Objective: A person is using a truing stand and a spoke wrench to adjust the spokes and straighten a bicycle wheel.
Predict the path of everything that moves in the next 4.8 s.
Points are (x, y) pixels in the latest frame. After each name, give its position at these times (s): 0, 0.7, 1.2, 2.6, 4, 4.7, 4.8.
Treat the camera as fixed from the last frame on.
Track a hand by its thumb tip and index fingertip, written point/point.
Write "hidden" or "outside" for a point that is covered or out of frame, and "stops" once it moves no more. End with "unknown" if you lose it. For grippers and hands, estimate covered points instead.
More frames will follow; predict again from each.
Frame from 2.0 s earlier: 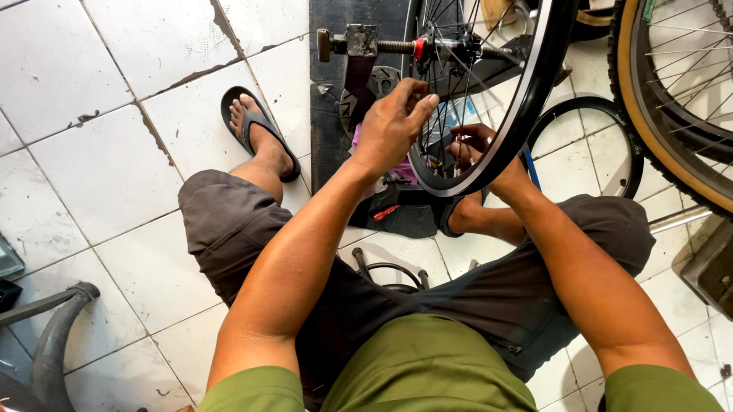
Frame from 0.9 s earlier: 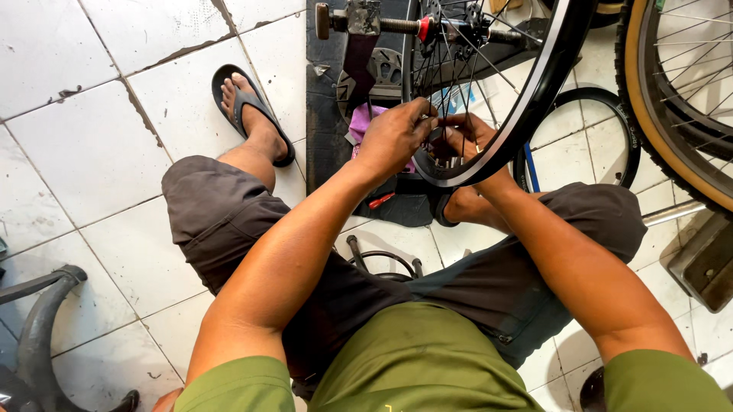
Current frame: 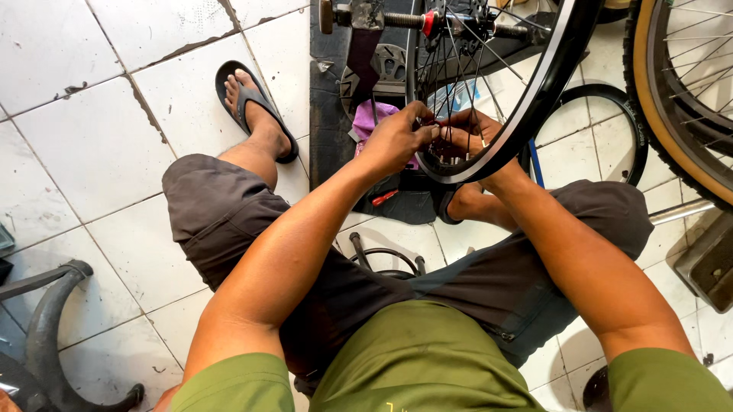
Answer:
left hand: (438, 132)/(434, 122) (436, 139)/(430, 140) (447, 132)/(440, 129) (447, 102)/(432, 91) (446, 128)/(432, 136) (426, 98)/(424, 103) (432, 109)/(432, 104)
right hand: (438, 133)/(443, 127) (433, 132)/(436, 132) (442, 143)/(443, 140) (457, 125)/(457, 126) (441, 144)/(440, 134) (430, 128)/(433, 138) (435, 118)/(436, 123)

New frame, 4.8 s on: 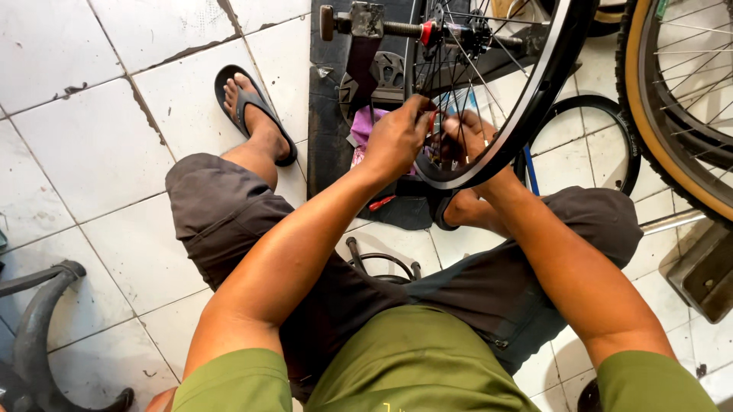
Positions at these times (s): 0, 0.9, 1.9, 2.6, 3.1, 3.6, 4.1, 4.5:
black bicycle wheel with red hub: (490, 46) (483, 25) (480, 26) (472, 34) (482, 33) (497, 43) stops
small red spoke wrench: (441, 133) (436, 142) hidden hidden (441, 144) (458, 135) (474, 131) (447, 143)
left hand: (432, 116)/(432, 112) (432, 125)/(416, 128) (454, 132)/(438, 137) (447, 123)/(438, 126) (433, 107)/(431, 103) (435, 117)/(439, 111) stops
right hand: (435, 125)/(436, 130) (428, 143)/(433, 149) (450, 140)/(441, 141) (438, 123)/(441, 114) (441, 139)/(443, 132) (457, 135)/(456, 135) (469, 133)/(465, 133) (443, 141)/(445, 142)

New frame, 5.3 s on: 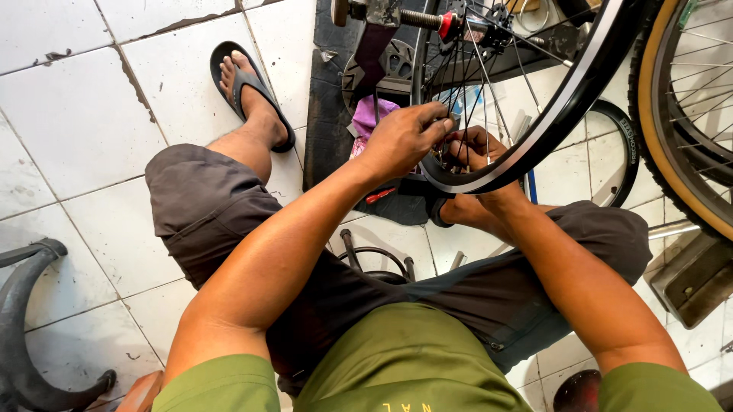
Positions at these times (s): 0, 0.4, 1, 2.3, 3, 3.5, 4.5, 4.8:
left hand: (452, 119)/(450, 124) (454, 130)/(456, 125) (448, 136)/(461, 127) (445, 125)/(436, 143) (441, 110)/(445, 105) (448, 120)/(450, 116) (445, 120)/(450, 113) (438, 132)/(428, 139)
right hand: (451, 142)/(452, 141) (469, 141)/(457, 135) (445, 148)/(449, 142) (451, 145)/(447, 144) (449, 127)/(448, 130) (450, 139)/(452, 145) (445, 149)/(446, 147) (444, 142)/(445, 145)

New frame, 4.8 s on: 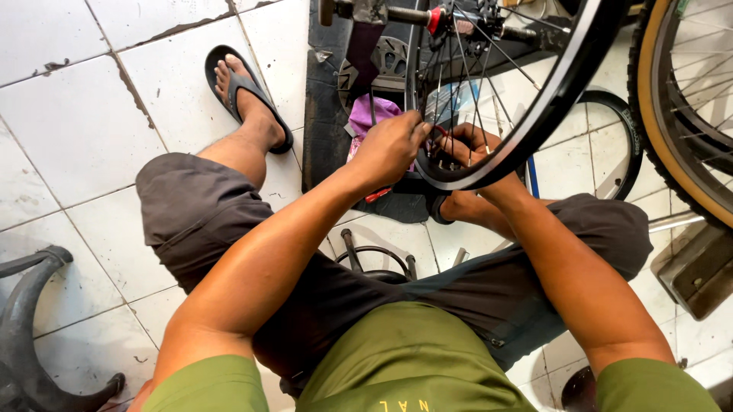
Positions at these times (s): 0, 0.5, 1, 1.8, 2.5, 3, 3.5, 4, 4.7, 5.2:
small red spoke wrench: (439, 135) (441, 136) (439, 143) (445, 142) (443, 142) (442, 141) (443, 147) (443, 146) (474, 112) (442, 134)
left hand: (429, 129)/(420, 136) (451, 138)/(437, 125) (423, 100)/(426, 90) (438, 116)/(441, 110) (444, 119)/(442, 117) (442, 124)/(443, 114) (450, 136)/(448, 142) (449, 131)/(423, 138) (437, 110)/(436, 96) (437, 114)/(437, 112)
right hand: (436, 139)/(438, 142) (442, 139)/(445, 144) (439, 146)/(438, 144) (452, 141)/(451, 141) (437, 139)/(438, 140) (448, 137)/(438, 145) (439, 146)/(442, 146) (439, 141)/(437, 143) (481, 108)/(480, 115) (437, 138)/(441, 140)

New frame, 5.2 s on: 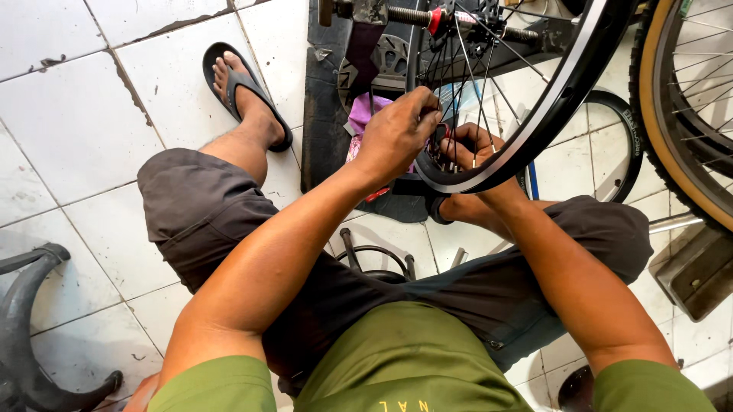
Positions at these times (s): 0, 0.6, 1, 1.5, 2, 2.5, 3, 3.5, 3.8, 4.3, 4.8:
small red spoke wrench: (442, 135) (443, 140) (434, 139) (446, 147) (449, 152) (450, 142) (453, 139) (424, 117) (423, 131) (428, 137) (446, 146)
left hand: (437, 115)/(437, 113) (441, 124)/(424, 135) (438, 132)/(430, 143) (455, 130)/(449, 139) (458, 143)/(467, 134) (467, 145)/(456, 143) (470, 135)/(457, 143) (445, 121)/(432, 122) (432, 131)/(421, 121) (439, 138)/(433, 126) (456, 141)/(440, 136)
right hand: (437, 139)/(441, 141) (433, 146)/(439, 146) (438, 141)/(441, 146) (448, 140)/(452, 143) (458, 145)/(459, 140) (464, 138)/(458, 143) (456, 130)/(450, 139) (444, 132)/(441, 144) (440, 137)/(438, 139) (446, 134)/(447, 146) (458, 146)/(445, 124)

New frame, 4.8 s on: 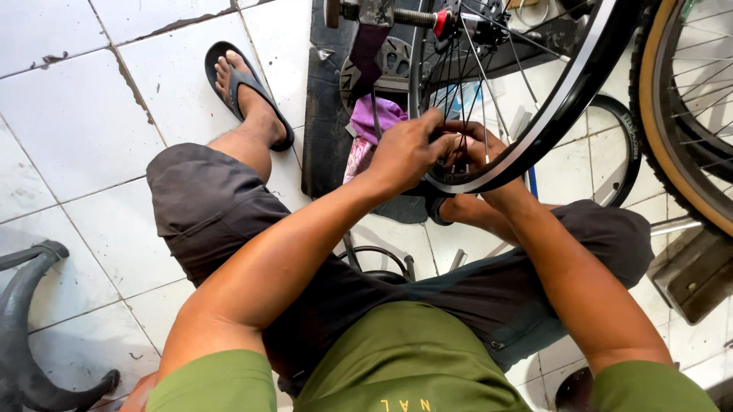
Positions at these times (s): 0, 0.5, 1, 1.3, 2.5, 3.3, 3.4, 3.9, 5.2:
left hand: (459, 142)/(443, 137) (461, 134)/(450, 153) (460, 144)/(448, 146) (452, 125)/(438, 141) (440, 128)/(437, 129) (456, 141)/(443, 130) (457, 141)/(441, 134) (448, 108)/(427, 92) (451, 137)/(442, 145)
right hand: (460, 147)/(448, 125) (456, 143)/(453, 146) (457, 144)/(453, 140) (448, 147)/(448, 150) (437, 147)/(441, 150) (452, 141)/(451, 149) (452, 147)/(451, 151) (444, 145)/(444, 147) (441, 143)/(440, 151)

